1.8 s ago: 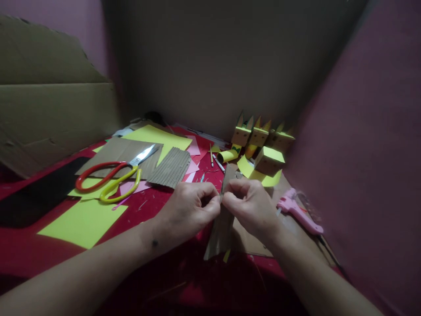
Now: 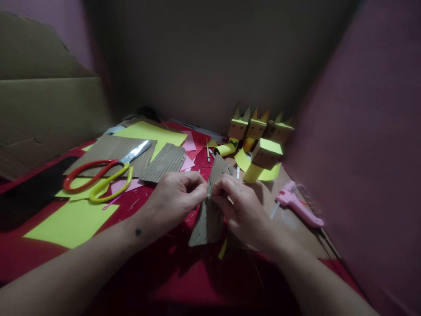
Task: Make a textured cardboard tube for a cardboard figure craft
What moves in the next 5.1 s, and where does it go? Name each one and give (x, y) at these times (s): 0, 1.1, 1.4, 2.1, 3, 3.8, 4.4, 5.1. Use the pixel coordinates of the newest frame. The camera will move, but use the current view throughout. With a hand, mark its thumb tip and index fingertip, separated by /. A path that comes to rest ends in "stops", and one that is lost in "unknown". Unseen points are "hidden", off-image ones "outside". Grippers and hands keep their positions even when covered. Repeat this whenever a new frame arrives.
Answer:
partly peeled corrugated cardboard piece: (210, 205) (215, 210) (215, 210) (212, 210) (207, 217) (201, 223) (199, 221) (203, 217)
left hand: (207, 187)/(203, 201) (210, 191)/(205, 206) (210, 192)/(205, 208) (210, 191)/(206, 205) (206, 193)/(208, 200) (207, 187)/(201, 199) (201, 184)/(201, 194) (207, 181)/(204, 192)
right hand: (218, 197)/(218, 202) (219, 184)/(220, 191) (221, 183)/(222, 192) (220, 179)/(222, 188) (215, 185)/(219, 193) (214, 187)/(219, 195) (229, 173)/(233, 185) (221, 176)/(225, 180)

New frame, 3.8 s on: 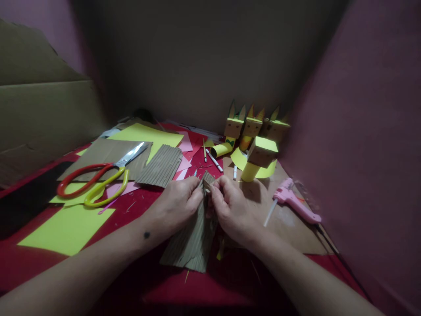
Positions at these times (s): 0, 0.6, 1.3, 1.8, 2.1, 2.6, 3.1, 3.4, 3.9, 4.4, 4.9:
partly peeled corrugated cardboard piece: (197, 224) (194, 222) (198, 218) (198, 219) (198, 206) (199, 200) (206, 198) (207, 197) (208, 199) stops
left hand: (202, 188)/(197, 200) (197, 184)/(197, 195) (202, 182)/(199, 192) (201, 184)/(194, 196) (195, 175)/(193, 186) (195, 170)/(192, 181) (203, 172)/(207, 174) (208, 182)/(212, 179) (196, 164)/(204, 179) (209, 184)/(210, 181) (200, 170)/(198, 185)
right hand: (210, 187)/(215, 195) (223, 173)/(228, 185) (216, 176)/(221, 180) (226, 172)/(228, 180) (214, 214)/(218, 222) (215, 314)/(236, 295) (215, 183)/(215, 183) (214, 185)/(209, 180) (212, 192)/(208, 184) (209, 200)/(204, 183) (209, 200)/(206, 185)

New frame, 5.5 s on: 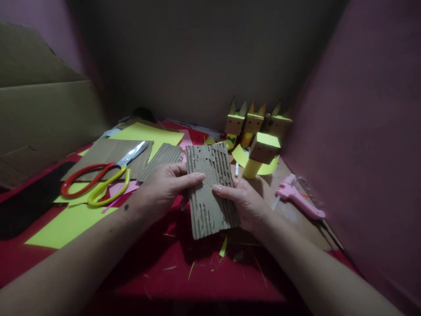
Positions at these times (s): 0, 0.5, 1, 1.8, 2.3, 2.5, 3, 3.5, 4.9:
partly peeled corrugated cardboard piece: (211, 190) (210, 184) (222, 178) stops
left hand: (209, 176)/(207, 177) (203, 170)/(201, 171) (215, 198)/(218, 201) (217, 213)/(218, 219) (219, 212)/(226, 213) (222, 212)/(224, 218) (222, 215)/(227, 218) (219, 210)/(222, 216) (217, 210)/(218, 211)
right hand: (213, 188)/(205, 180) (223, 177)/(193, 179) (228, 170)/(209, 171) (226, 169)/(209, 173) (226, 168)/(209, 173) (224, 169)/(215, 181) (226, 168)/(205, 169) (227, 168)/(211, 171) (227, 168)/(208, 171)

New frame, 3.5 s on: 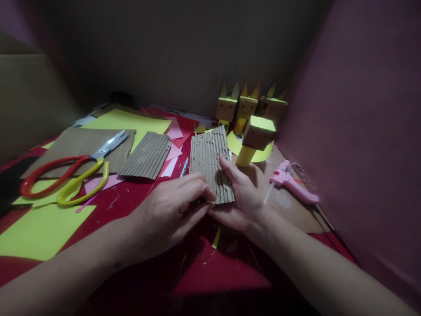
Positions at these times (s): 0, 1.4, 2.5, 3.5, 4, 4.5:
partly peeled corrugated cardboard piece: (211, 168) (213, 169) (208, 168) (204, 152) (209, 163) (211, 167)
left hand: (209, 202)/(212, 209) (207, 203)/(209, 203) (205, 192)/(206, 192) (207, 198)/(204, 210) (200, 198)/(195, 204) (193, 193)/(184, 196)
right hand: (217, 156)/(199, 160) (217, 156)/(195, 160) (223, 150)/(190, 163) (201, 168)/(198, 151) (209, 170)/(199, 172) (214, 176)/(206, 176)

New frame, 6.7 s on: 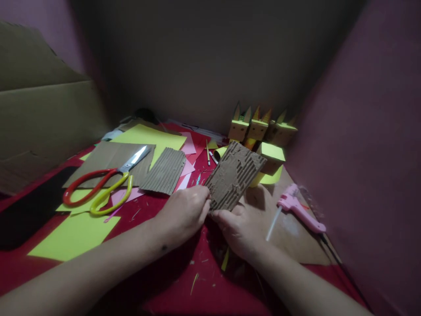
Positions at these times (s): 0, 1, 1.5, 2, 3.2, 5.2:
partly peeled corrugated cardboard piece: (232, 178) (224, 182) (216, 188) (211, 185) (211, 175) (197, 161)
left hand: (206, 200)/(205, 206) (210, 198)/(208, 208) (210, 218)/(206, 222) (214, 216)/(204, 220) (210, 197)/(210, 208) unknown
right hand: (213, 210)/(207, 212) (213, 224)/(214, 213) (212, 228)/(211, 215) (212, 228)/(212, 220) (210, 208)/(210, 196) (220, 201)/(218, 204)

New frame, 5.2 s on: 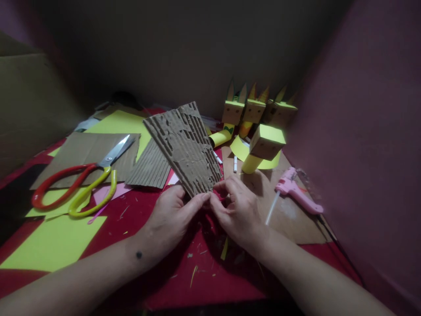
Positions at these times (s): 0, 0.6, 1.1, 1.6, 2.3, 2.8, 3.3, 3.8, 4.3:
partly peeled corrugated cardboard piece: (186, 149) (190, 156) (192, 161) (192, 161) (191, 158) (195, 155) (196, 157) (193, 155) (190, 151)
right hand: (216, 192)/(214, 195) (207, 200)/(211, 201) (205, 202)/(209, 204) (205, 204)/(210, 208) (211, 199)/(213, 209) (215, 197)/(214, 204) (216, 194)/(219, 197) (229, 184)/(232, 188) (204, 207)/(216, 219)

